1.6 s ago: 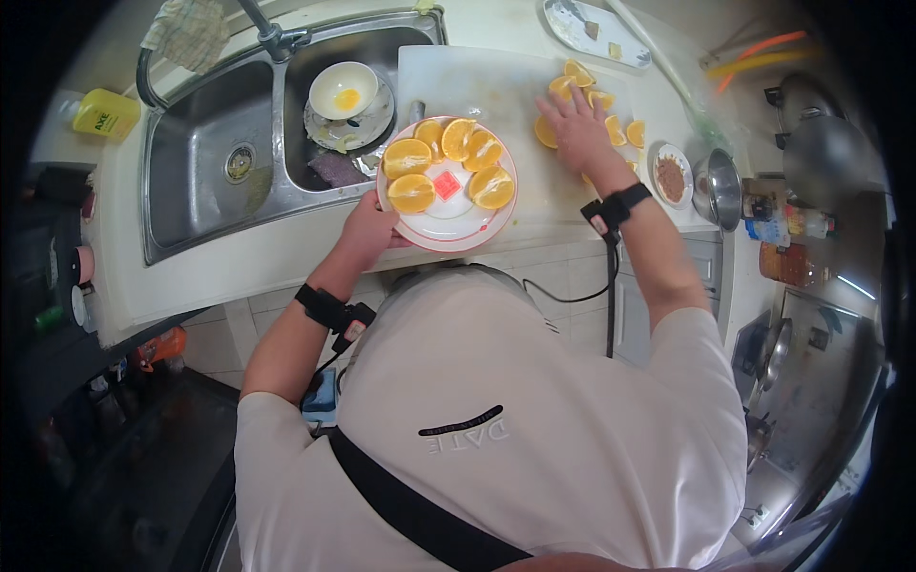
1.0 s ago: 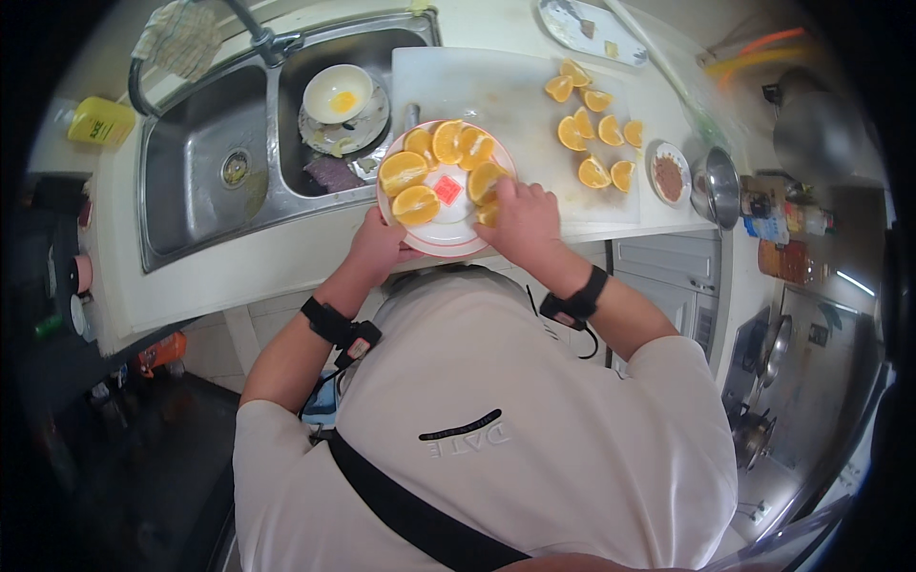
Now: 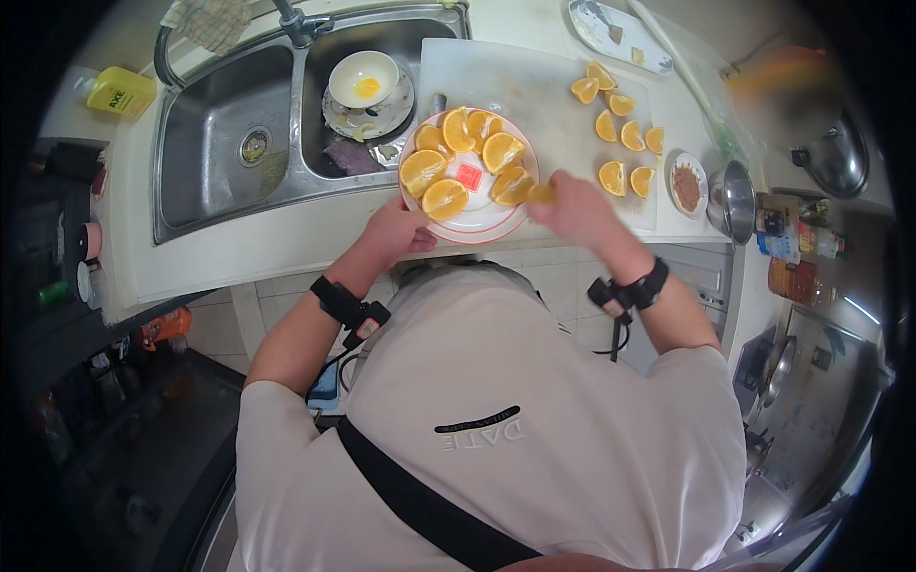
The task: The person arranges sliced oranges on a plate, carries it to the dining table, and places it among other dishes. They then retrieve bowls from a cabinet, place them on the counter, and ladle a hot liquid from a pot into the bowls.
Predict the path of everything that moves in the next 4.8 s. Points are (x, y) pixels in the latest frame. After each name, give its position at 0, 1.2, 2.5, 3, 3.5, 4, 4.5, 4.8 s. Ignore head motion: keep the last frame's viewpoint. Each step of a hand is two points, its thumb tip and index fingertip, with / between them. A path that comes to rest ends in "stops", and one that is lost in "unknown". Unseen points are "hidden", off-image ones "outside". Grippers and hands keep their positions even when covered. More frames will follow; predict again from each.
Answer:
orange wedge: (541, 194) (507, 205) (515, 201) (513, 200) (512, 200) (507, 209) stops
orange wedge: (613, 177) (539, 205) (491, 218) (481, 227) (485, 217) (483, 223) (477, 226) (476, 228)
orange wedge: (643, 182) (643, 182) (639, 180) (465, 181) (473, 163) (469, 172) (460, 176) (454, 178)
orange wedge: (633, 136) (633, 136) (633, 136) (633, 136) (629, 131) (622, 144) (484, 186) (468, 198)
left hand: (430, 218)/(428, 208) (425, 210)/(425, 196) (429, 206)/(433, 190) (423, 214)/(427, 199) (429, 206)/(430, 191) (422, 212)/(425, 196) stops
right hand: (534, 207)/(556, 183) (546, 227)/(533, 175) (643, 195)/(647, 170) (484, 182)/(477, 165) (626, 137)/(642, 103) (626, 155)/(627, 126) (515, 188)/(498, 173) (491, 196)/(479, 184)

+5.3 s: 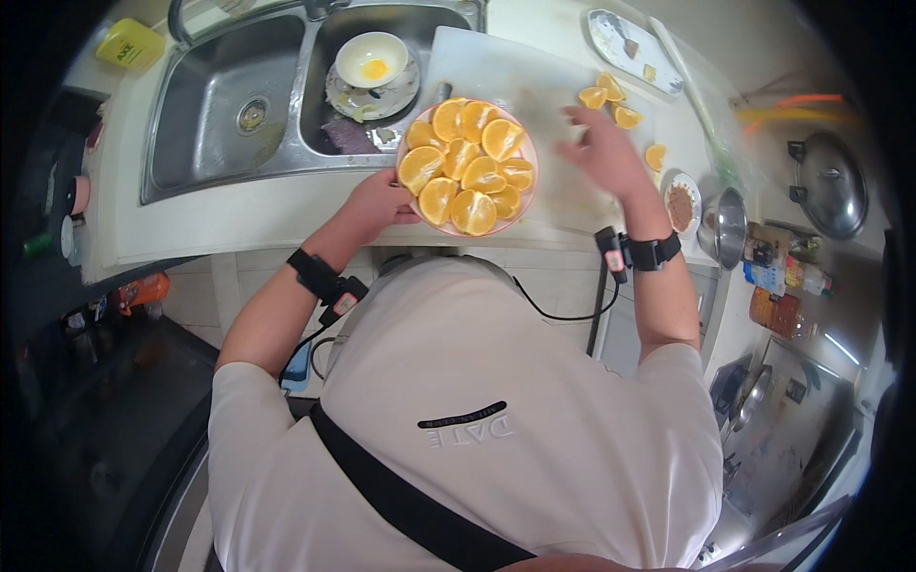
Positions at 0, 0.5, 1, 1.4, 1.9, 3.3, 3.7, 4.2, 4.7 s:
orange wedge: (607, 133) (607, 129) (590, 123) (497, 140) stops
orange wedge: (655, 157) (655, 157) (655, 157) (655, 157) (652, 154) (525, 155) (530, 146) (527, 154) (526, 153)
orange wedge: (625, 116) (625, 116) (625, 116) (625, 116) (625, 116) (587, 123) (457, 180) (466, 173) (459, 175)
orange wedge: (593, 97) (593, 97) (593, 97) (593, 97) (593, 97) (593, 97) (593, 97) (587, 96) (441, 133)
right hand: (563, 147)/(567, 112) (605, 131)/(622, 140) (577, 138)/(586, 125) (517, 148)/(524, 134) (653, 160)/(660, 147) (584, 140)/(594, 99) (481, 196)/(449, 146) (586, 110)/(596, 83) (457, 165)/(437, 107)

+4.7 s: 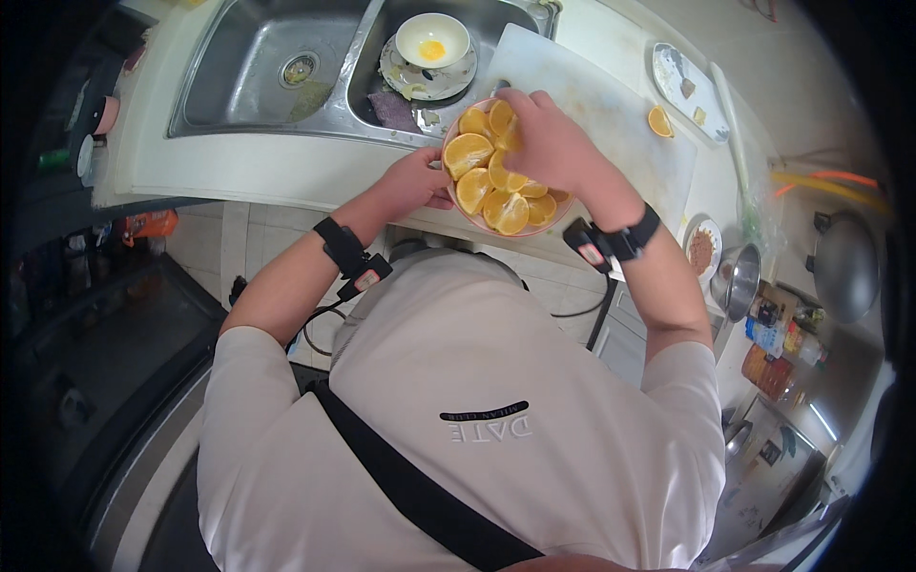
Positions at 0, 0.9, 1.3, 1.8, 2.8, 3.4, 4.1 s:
pink-rimmed plate: (510, 167) (516, 163) (503, 165) (493, 154) (572, 209) (659, 360) (710, 395)
orange wedge: (543, 146) (543, 145) (533, 145) (526, 139) (608, 198) (680, 360) (719, 395)
orange wedge: (578, 165) (576, 163) (559, 163) (544, 152) (639, 231) (689, 391) (724, 419)
orange wedge: (505, 172) (510, 165) (499, 166) (488, 155) (577, 207) (663, 362) (714, 394)
orange wedge: (504, 126) (506, 124) (498, 126) (491, 120) (580, 165) (679, 336) (724, 378)
orange wedge: (660, 122) (578, 166) (516, 203) (472, 188) (544, 238) (629, 372) (694, 400)
left hand: (455, 176)/(459, 163) (460, 173)/(459, 157) (445, 178)/(449, 162) (441, 171)/(445, 156) (526, 211)/(540, 200) (642, 356)/(651, 346) (711, 389)/(713, 389)
right hand: (512, 160)/(504, 99) (651, 106)/(672, 106) (512, 220)/(533, 157) (458, 197)/(510, 147) (612, 263)/(606, 248) (653, 393)/(658, 385) (695, 421)/(695, 416)

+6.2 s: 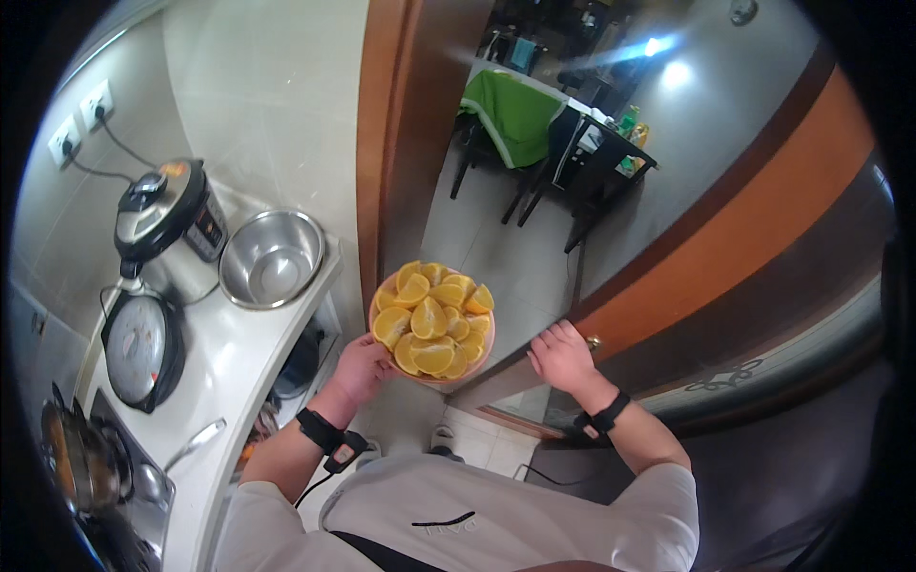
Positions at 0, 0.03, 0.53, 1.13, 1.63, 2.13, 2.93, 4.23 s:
pink-rimmed plate: (432, 325) (438, 318) (488, 268) (550, 165) (568, 106) (577, 77) (570, 94) (570, 110)
orange wedge: (479, 299) (487, 293) (533, 232) (586, 132) (589, 80) (595, 60) hidden hidden
orange wedge: (428, 319) (434, 312) (493, 236) (565, 131) (574, 79) (583, 58) hidden hidden
orange wedge: (412, 290) (419, 283) (482, 214) (558, 120) (569, 72) (580, 53) hidden hidden
orange wedge: (432, 356) (438, 349) (492, 264) (567, 144) (575, 87) (585, 64) hidden hidden
wood-framed glass door: (716, 350) (724, 349) (737, 399) stops
left hand: (387, 354)/(399, 334) (392, 347)/(404, 329) (456, 254)/(465, 249) (549, 134)/(552, 135) (561, 79)/(565, 81) (574, 59)/(577, 61) (556, 55)/(549, 56) (502, 41)/(498, 43)
right hand: (533, 352)/(540, 348) (539, 351)/(547, 347) (558, 245)/(557, 258) (603, 149)/(596, 155) (599, 92)/(593, 93) (598, 70)/(594, 69) (583, 87)/(581, 87) (556, 40)/(552, 41)

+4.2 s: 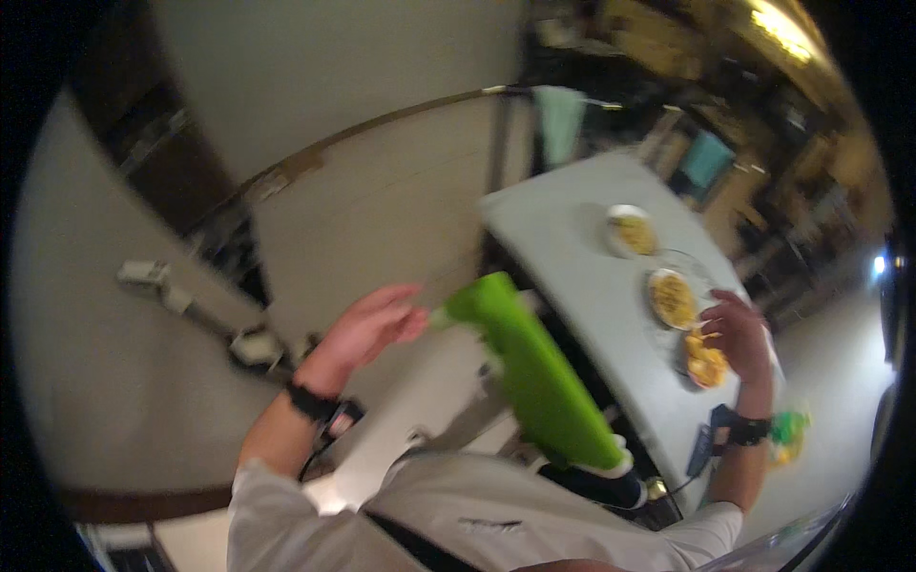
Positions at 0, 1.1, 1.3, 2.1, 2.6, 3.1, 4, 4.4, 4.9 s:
pale green towel: (560, 123) (560, 123) (560, 123) (551, 112) (491, 87) (480, 88) (348, 193) (388, 351) outside
left hand: (405, 302)/(418, 288) (311, 147)/(317, 144) (357, 92)/(361, 93) (441, 48)/(447, 51) (479, 43)/(486, 52) (477, 47)/(480, 54) (355, 130)/(356, 144) (400, 298)/(390, 318) (593, 558)/(593, 568)
right hand: (723, 305)/(712, 293) (400, 67)/(404, 68) (465, 60)/(466, 64) (525, 81)/(536, 83) (467, 47)/(474, 47) (461, 50)/(472, 52) (348, 149)/(365, 151) (379, 309)/(396, 326) outside

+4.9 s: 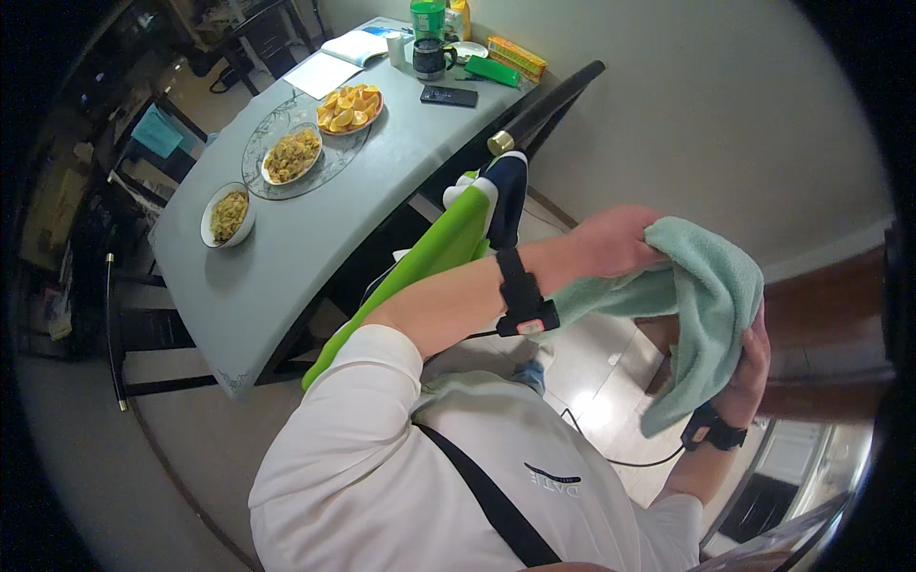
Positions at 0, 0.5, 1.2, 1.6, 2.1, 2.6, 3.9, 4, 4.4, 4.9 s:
pale green towel: (701, 300) (666, 94) (578, 71) (589, 79) (583, 93) (679, 138) hidden hidden hidden hidden
left hand: (672, 253)/(675, 245) (640, 84)/(634, 94) (571, 75)/(565, 72) (579, 78)/(573, 66) (587, 92)/(577, 85) (662, 258)/(652, 249) (848, 406)/(853, 406) (844, 418)/(848, 419) (810, 470)/(812, 473) (804, 475)/(806, 475)
right hand: (752, 328)/(744, 278) (701, 56)/(687, 51) (591, 54)/(585, 49) (609, 51)/(600, 42) (625, 67)/(607, 53) (660, 145)/(645, 138) unknown

